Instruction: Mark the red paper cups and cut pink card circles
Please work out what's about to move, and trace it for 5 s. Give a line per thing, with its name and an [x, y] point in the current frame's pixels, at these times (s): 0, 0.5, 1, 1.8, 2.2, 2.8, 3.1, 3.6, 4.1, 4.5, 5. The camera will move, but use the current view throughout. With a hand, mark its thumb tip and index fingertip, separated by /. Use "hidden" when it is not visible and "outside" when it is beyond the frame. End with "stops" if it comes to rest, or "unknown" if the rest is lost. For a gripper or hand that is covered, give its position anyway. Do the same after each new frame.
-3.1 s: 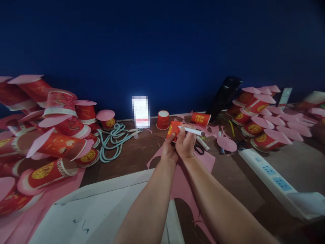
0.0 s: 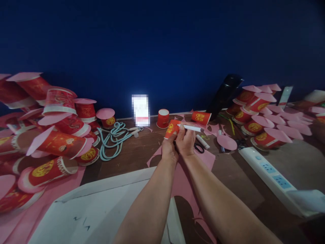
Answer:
white marker pen: [189, 127] [196, 128] [196, 127] [190, 126] [189, 126] [189, 126] [189, 126] [189, 127] [189, 127] [188, 126] [192, 127]
right hand: [182, 127]/[180, 124] [187, 125]/[185, 123] [189, 125]/[186, 122] [183, 124]/[180, 122] [183, 125]/[180, 122] [182, 125]/[179, 123] [182, 125]/[179, 124] [182, 126]/[179, 125] [182, 125]/[179, 124] [181, 125]/[178, 124] [186, 122]/[185, 120]

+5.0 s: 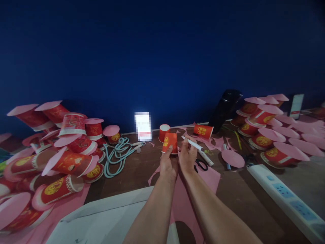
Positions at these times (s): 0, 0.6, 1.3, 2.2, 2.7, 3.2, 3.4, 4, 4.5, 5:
white marker pen: [192, 143] [186, 145] [186, 145] [184, 146] [186, 148] [186, 148] [187, 146] [185, 147] stops
right hand: [186, 139]/[185, 136] [181, 141]/[179, 137] [180, 142]/[180, 137] [180, 143]/[179, 136] [180, 145]/[177, 140] [179, 146]/[176, 141] [180, 146]/[178, 141] [179, 146]/[176, 141] [176, 146]/[174, 141] [176, 146]/[174, 142]

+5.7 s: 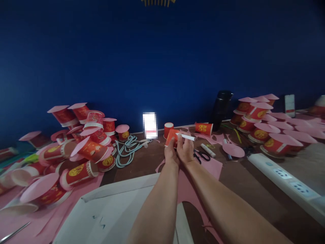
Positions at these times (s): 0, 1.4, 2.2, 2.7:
white marker pen: [186, 136] [197, 135] [186, 136] [186, 136]
right hand: [180, 136]/[178, 133] [191, 132]/[188, 135] [180, 135]/[177, 133] [180, 135]/[178, 133]

